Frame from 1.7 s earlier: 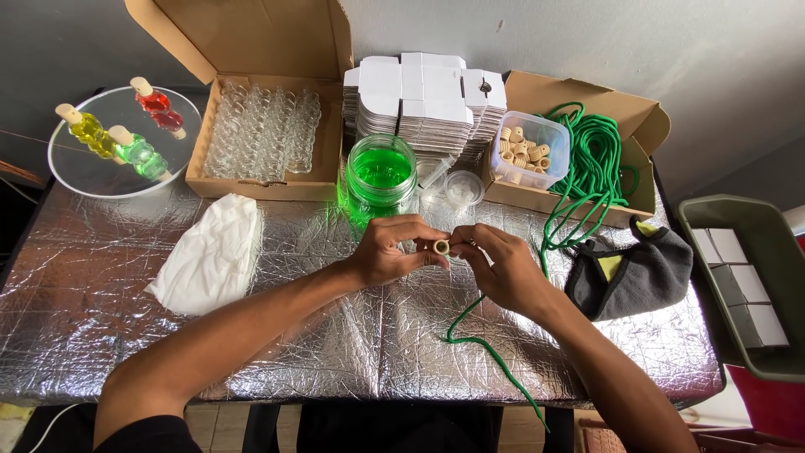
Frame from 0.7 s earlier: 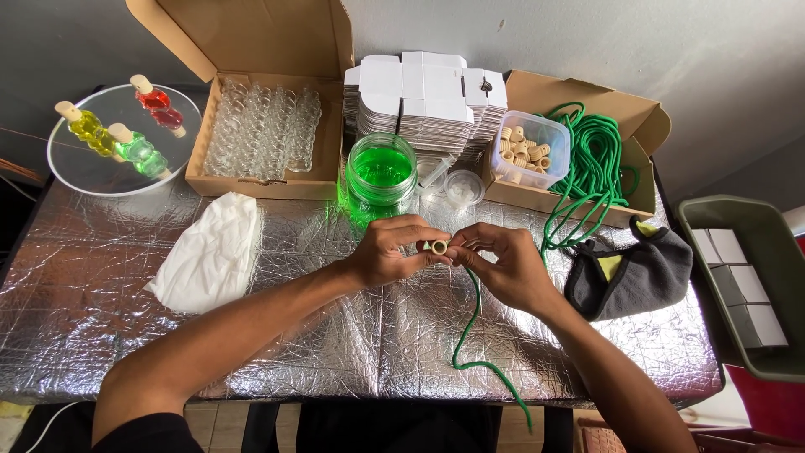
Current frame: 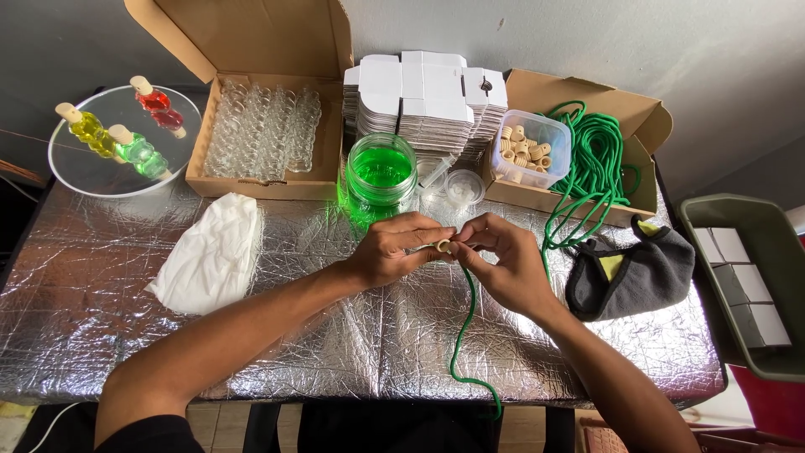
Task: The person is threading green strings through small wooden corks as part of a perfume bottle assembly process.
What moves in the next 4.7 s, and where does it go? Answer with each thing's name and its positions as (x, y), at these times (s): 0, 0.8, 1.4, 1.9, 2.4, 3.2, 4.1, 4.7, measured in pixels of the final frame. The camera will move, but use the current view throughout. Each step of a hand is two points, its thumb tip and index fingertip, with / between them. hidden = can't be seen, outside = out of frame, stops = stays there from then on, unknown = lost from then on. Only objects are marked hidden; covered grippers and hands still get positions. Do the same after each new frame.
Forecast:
left hand: (448, 251)/(456, 232) (447, 258)/(459, 232) (448, 253)/(457, 235) (447, 254)/(455, 237) (446, 255)/(455, 239) (451, 260)/(458, 245) (451, 266)/(457, 253) (451, 266)/(457, 252)
right hand: (448, 249)/(454, 238) (453, 249)/(468, 248) (455, 253)/(456, 242) (452, 250)/(452, 242) (453, 251)/(450, 245) (457, 248)/(459, 249) (452, 253)/(452, 245) (453, 250)/(459, 251)

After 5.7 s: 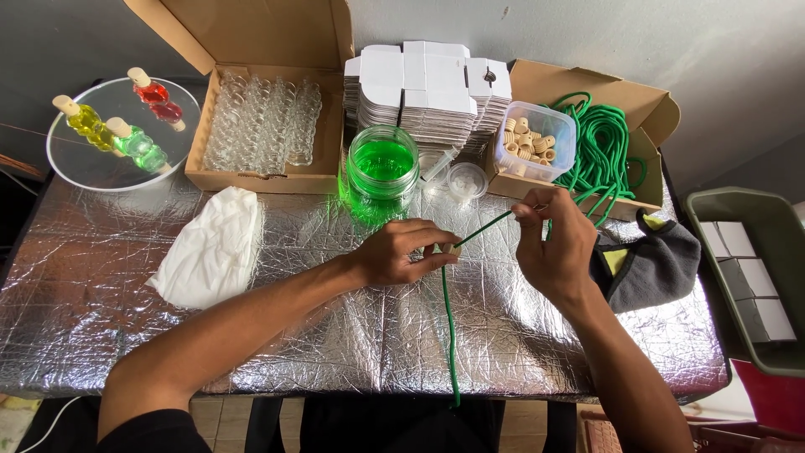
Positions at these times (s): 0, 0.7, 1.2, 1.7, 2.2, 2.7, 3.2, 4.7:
small wooden cork cap: (449, 249) (450, 255) (451, 252) (447, 243) (436, 227) (446, 242) stops
short green string: (449, 308) (449, 309) (453, 309) (443, 312) (433, 308) (434, 314) (435, 314) (439, 298)
left hand: (454, 259)/(459, 246) (455, 265)/(462, 250) (451, 261)/(459, 248) (448, 254)/(456, 241) (441, 234)/(447, 217) (449, 251)/(459, 238) (451, 260)/(460, 245) (446, 251)/(452, 244)
right hand: (517, 202)/(525, 209) (486, 217)/(495, 220) (452, 264)/(449, 221) (468, 243)/(456, 235) (473, 251)/(465, 246) (467, 248)/(464, 245) (464, 251)/(464, 259) (447, 264)/(438, 225)

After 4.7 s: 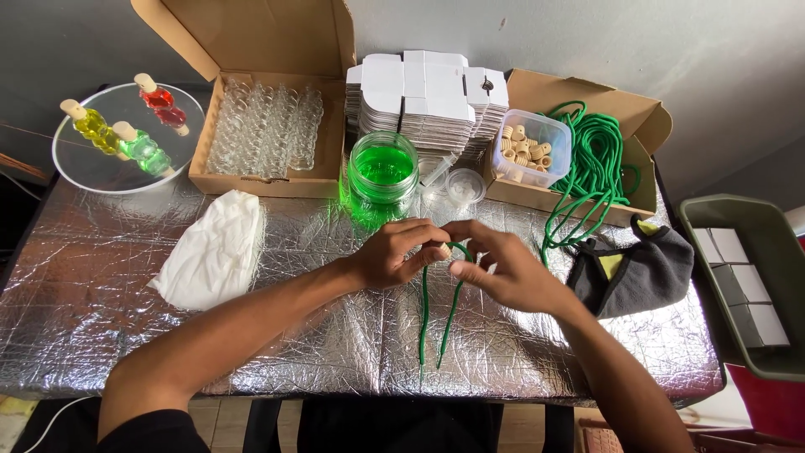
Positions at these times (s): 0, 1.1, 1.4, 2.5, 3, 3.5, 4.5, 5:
small wooden cork cap: (444, 249) (447, 254) (448, 253) hidden hidden hidden (401, 293) (401, 293)
short green string: (438, 299) (462, 315) (462, 316) (452, 238) (461, 237) (454, 244) (432, 259) (432, 259)
left hand: (445, 254)/(451, 246) (447, 258)/(455, 242) (450, 262)/(455, 244) (411, 223)/(417, 238) (422, 241)/(400, 254) (428, 253)/(417, 255) (455, 266)/(458, 257) (454, 265)/(459, 257)
right hand: (446, 266)/(437, 228) (444, 290)/(427, 236) (438, 298)/(419, 247) (496, 234)/(494, 259) (508, 221)/(517, 247) (486, 234)/(486, 248) (454, 261)/(455, 268) (453, 266)/(455, 269)

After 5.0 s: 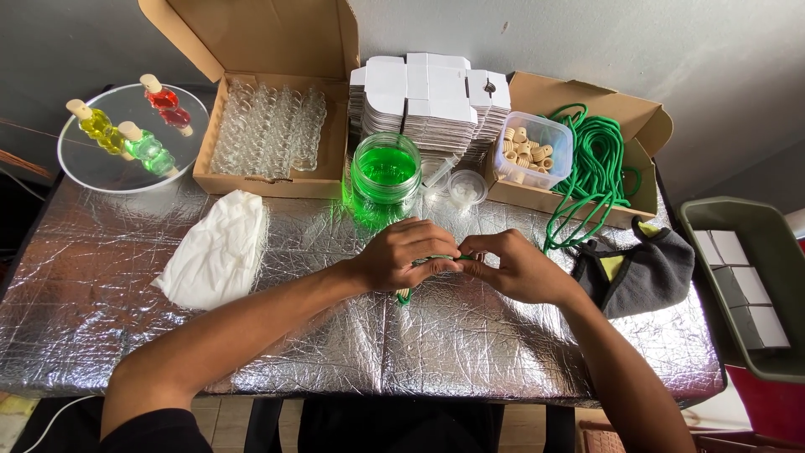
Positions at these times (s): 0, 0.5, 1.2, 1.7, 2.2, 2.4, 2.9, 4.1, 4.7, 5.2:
left hand: (456, 265)/(460, 257) (456, 266)/(460, 258) (455, 263)/(459, 256) (453, 268)/(461, 257) (453, 267)/(460, 258) (452, 268)/(459, 260) (453, 269)/(458, 261) (451, 269)/(460, 262) (450, 257)/(460, 244) (449, 248)/(452, 242)
right hand: (454, 267)/(457, 269) (455, 261)/(457, 268) (455, 260)/(457, 264) (451, 264)/(455, 267) (454, 264)/(456, 266) (452, 267)/(455, 268) (453, 268)/(455, 270) (454, 271)/(457, 272) (456, 252)/(459, 266) (473, 241)/(471, 253)

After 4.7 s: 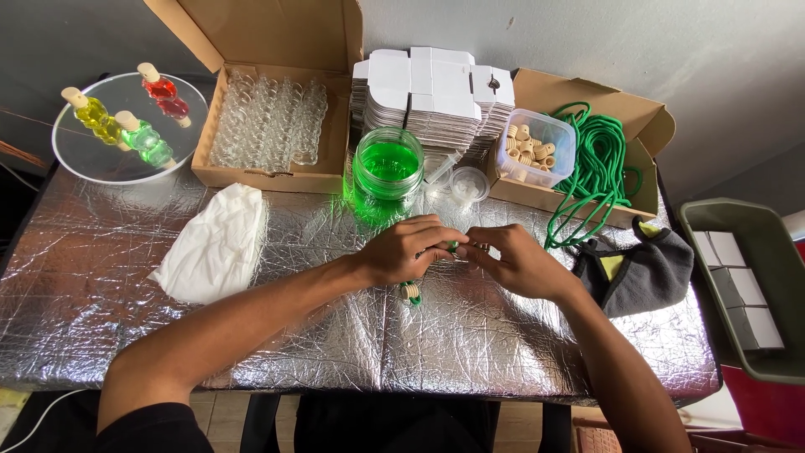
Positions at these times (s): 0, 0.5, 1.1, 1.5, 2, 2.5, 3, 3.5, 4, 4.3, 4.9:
short green string: (434, 252) (434, 243) stops
left hand: (454, 255)/(464, 242) (453, 245)/(456, 240) (454, 245)/(457, 238) (456, 246)/(459, 239) (456, 245)/(460, 238) (456, 245)/(461, 239) (454, 245)/(459, 242) (456, 245)/(459, 242) (453, 242)/(457, 242) (450, 234)/(452, 232) (453, 241)/(455, 242)
right hand: (460, 250)/(463, 264) (478, 239)/(476, 251) (475, 247)/(468, 237) (478, 239)/(470, 230) (468, 251)/(467, 246) (469, 248)/(465, 244) (468, 248)/(460, 238) (470, 247)/(461, 239) (468, 244)/(463, 234) (487, 223)/(486, 216) (466, 245)/(461, 239)

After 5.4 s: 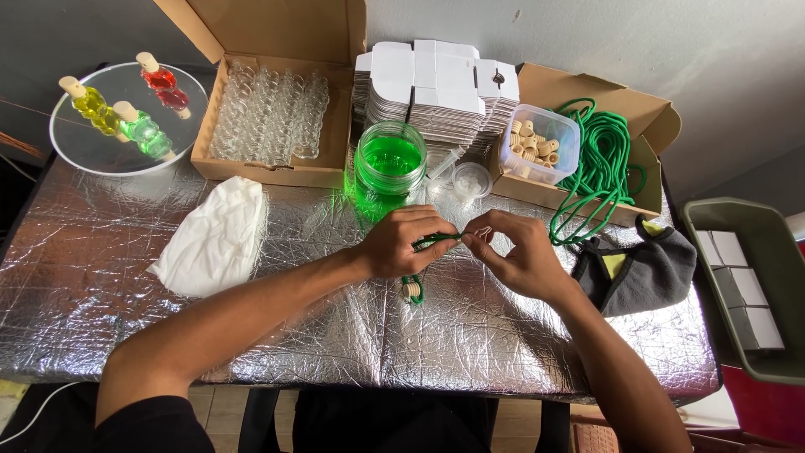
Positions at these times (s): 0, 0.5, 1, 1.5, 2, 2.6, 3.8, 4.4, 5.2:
small glass bottle of green perfume: hidden hidden hidden hidden hidden hidden (459, 245) (459, 247) (488, 231)
right hand: (465, 239)/(460, 235) (463, 234)/(454, 229) (471, 228)/(450, 227) (462, 234)/(449, 230) (460, 239)/(450, 225) (464, 233)/(459, 213) (452, 258)/(445, 240) (456, 259)/(441, 245) (469, 244)/(464, 224)

